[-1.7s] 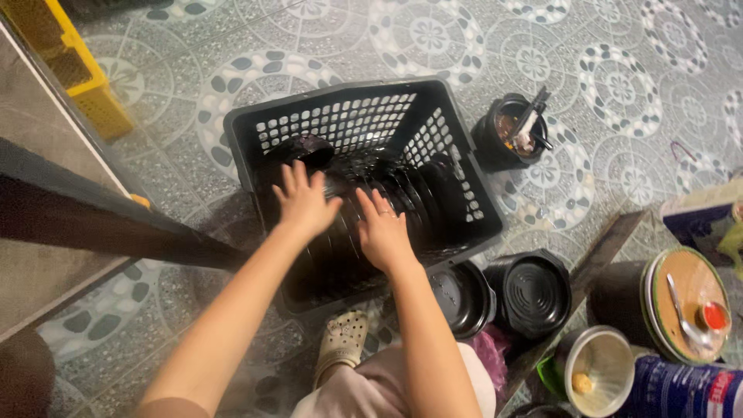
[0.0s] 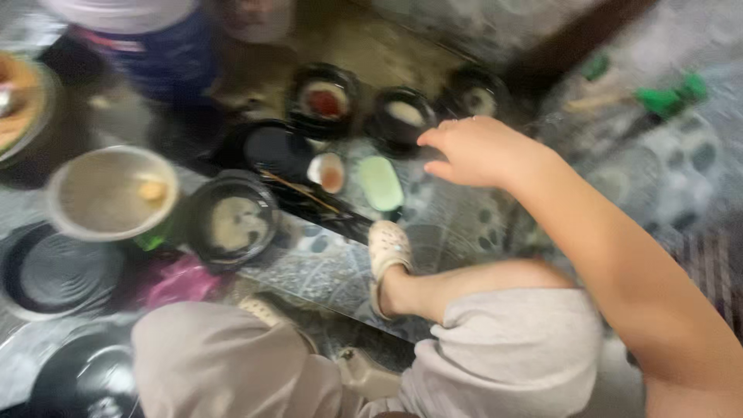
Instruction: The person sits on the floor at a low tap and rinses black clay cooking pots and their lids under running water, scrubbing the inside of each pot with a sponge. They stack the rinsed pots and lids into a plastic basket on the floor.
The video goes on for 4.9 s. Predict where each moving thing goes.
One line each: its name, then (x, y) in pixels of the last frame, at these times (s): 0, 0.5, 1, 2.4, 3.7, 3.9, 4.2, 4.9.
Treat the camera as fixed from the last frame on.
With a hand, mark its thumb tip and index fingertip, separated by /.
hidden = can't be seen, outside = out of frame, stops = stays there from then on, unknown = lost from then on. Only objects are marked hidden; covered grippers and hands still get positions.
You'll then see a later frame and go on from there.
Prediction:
black clay pot: (474, 95) (474, 95) (474, 95) (474, 95) (454, 123) (451, 127) (454, 128) (467, 176)
right hand: (432, 172)/(424, 143) (490, 159)/(488, 135) (552, 113)/(551, 103) (477, 136)/(487, 127) (480, 157)/(474, 155) (470, 155)/(470, 157) (468, 167)/(473, 164) (459, 221)/(466, 225)

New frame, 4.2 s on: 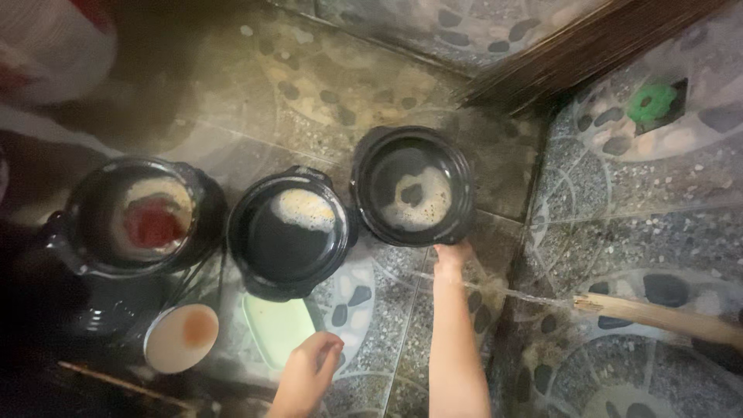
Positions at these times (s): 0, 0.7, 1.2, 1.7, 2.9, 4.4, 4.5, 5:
black clay pot: (413, 186) (435, 264) (434, 282) (443, 295) (478, 290) (528, 380) (526, 365) (528, 370)
left hand: (336, 349)/(337, 345) (364, 344)/(364, 340) (371, 263)/(357, 252) (402, 246)/(395, 233) (426, 281)/(436, 254) (448, 266)/(440, 263) (452, 264)/(443, 261) (473, 281)/(455, 275)
right hand: (442, 227)/(452, 220) (431, 313)/(442, 313) (458, 330)/(442, 328) (450, 327)/(454, 339) (478, 276)/(458, 268) (585, 398)/(556, 356) (588, 402)/(560, 359) (581, 388)/(555, 348)

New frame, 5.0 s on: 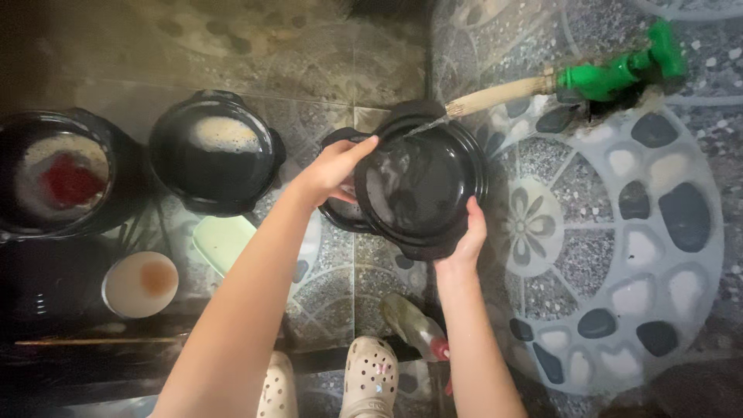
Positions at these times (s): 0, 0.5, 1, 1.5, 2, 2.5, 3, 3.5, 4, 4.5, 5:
black clay pot: (420, 180) (396, 117) (400, 104) (383, 132) (372, 120) (375, 127) (389, 153) (390, 139) (378, 130) (434, 155) (433, 156)
left hand: (374, 144)/(365, 154) (348, 130)/(335, 105) (349, 133)/(340, 93) (332, 137)/(325, 117) (330, 132)/(316, 103) (325, 140)/(320, 121) (341, 154)/(341, 143) (340, 134)/(341, 103) (330, 137)/(341, 96) (396, 150)/(409, 108) (398, 162)/(413, 113)
right hand: (473, 200)/(451, 182) (414, 159)/(414, 160) (379, 144)/(364, 168) (410, 165)/(402, 161) (399, 159)/(383, 164) (415, 154)/(410, 146) (431, 171)/(434, 155) (431, 154)/(436, 123) (403, 157)/(428, 110) (461, 173)/(470, 155) (467, 165)/(470, 144)

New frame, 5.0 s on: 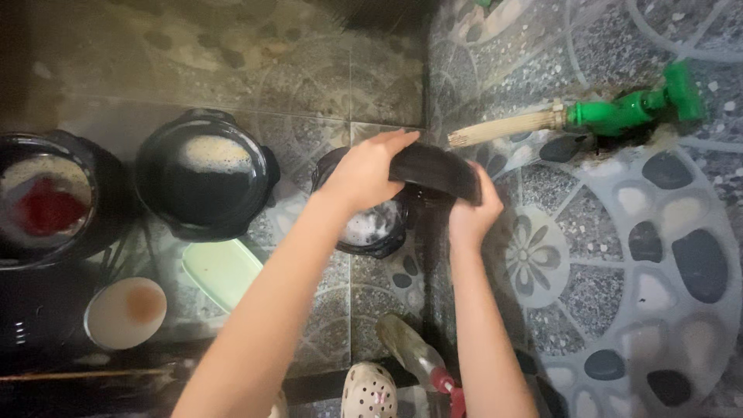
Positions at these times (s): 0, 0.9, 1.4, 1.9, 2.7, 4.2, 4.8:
black clay pot: (432, 176) (358, 150) (378, 159) (359, 143) (388, 173) (256, 202) outside
left hand: (396, 184)/(412, 134) (330, 139)/(306, 131) (347, 152)/(326, 145) (327, 136)/(314, 141) (316, 158)/(306, 158) (242, 282)/(173, 206) outside
right hand: (466, 184)/(470, 163) (348, 212)/(343, 199) (368, 172)/(380, 135) (351, 213)/(361, 203) (456, 180)/(428, 161) (307, 157)/(257, 155) outside

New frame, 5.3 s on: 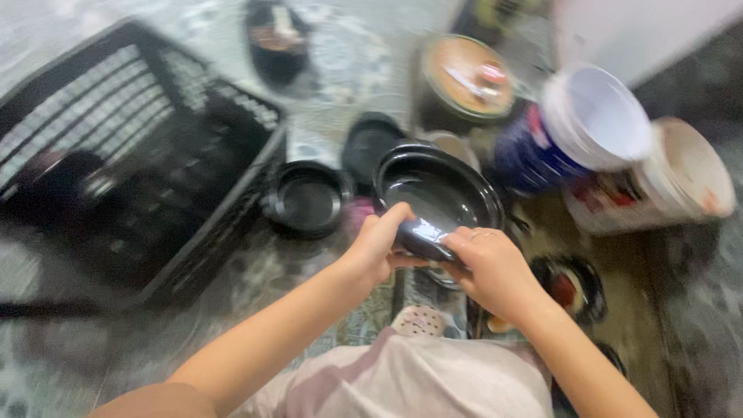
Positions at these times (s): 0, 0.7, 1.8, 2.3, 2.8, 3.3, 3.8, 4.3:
black clay pot: (438, 200) (258, 118) (75, 140) (94, 172) (72, 176) (84, 176) (76, 179) (76, 179)
left hand: (412, 210)/(417, 221) (151, 188)/(135, 188) (124, 198)/(104, 186) (124, 198)/(104, 189) (67, 179)/(64, 183) (96, 190)/(70, 177) (171, 159)/(139, 144) (442, 204)/(440, 177)
right hand: (447, 270)/(445, 251) (306, 75)/(288, 77) (137, 105)/(111, 101) (136, 132)/(122, 142) (85, 170)/(119, 146) (123, 164)/(124, 159) (159, 145)/(162, 153) (446, 193)/(440, 183)

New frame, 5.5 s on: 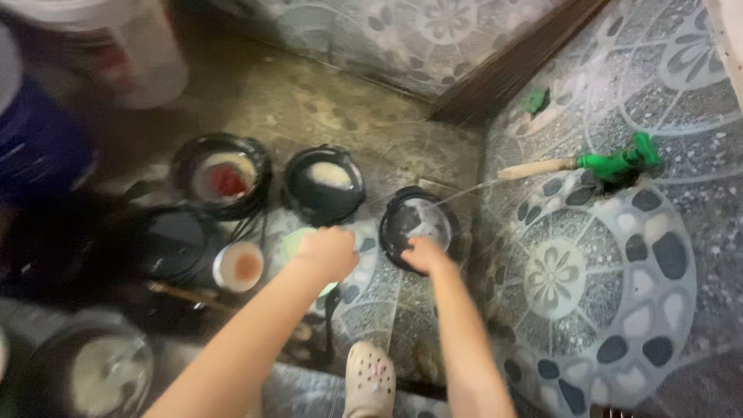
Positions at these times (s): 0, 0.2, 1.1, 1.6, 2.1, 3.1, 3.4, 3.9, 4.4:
black clay pot: (418, 229) (421, 233) (433, 218) (455, 219) (463, 227) (463, 203) (470, 220) (479, 234) (476, 230)
left hand: (352, 262)/(343, 253) (367, 263)/(357, 253) (371, 268)/(363, 265) (381, 266)/(374, 263) (392, 263)/(385, 259) (380, 230)/(376, 232) (387, 226)/(388, 236) (402, 233)/(407, 248) (385, 249)/(390, 265)
right hand: (399, 253)/(406, 243) (393, 266)/(402, 253) (485, 224)/(469, 230) (502, 245)/(488, 226) (502, 258)/(487, 235) (499, 235)/(485, 210) (498, 250)/(483, 223) (491, 261)/(478, 238) (488, 258)/(478, 233)

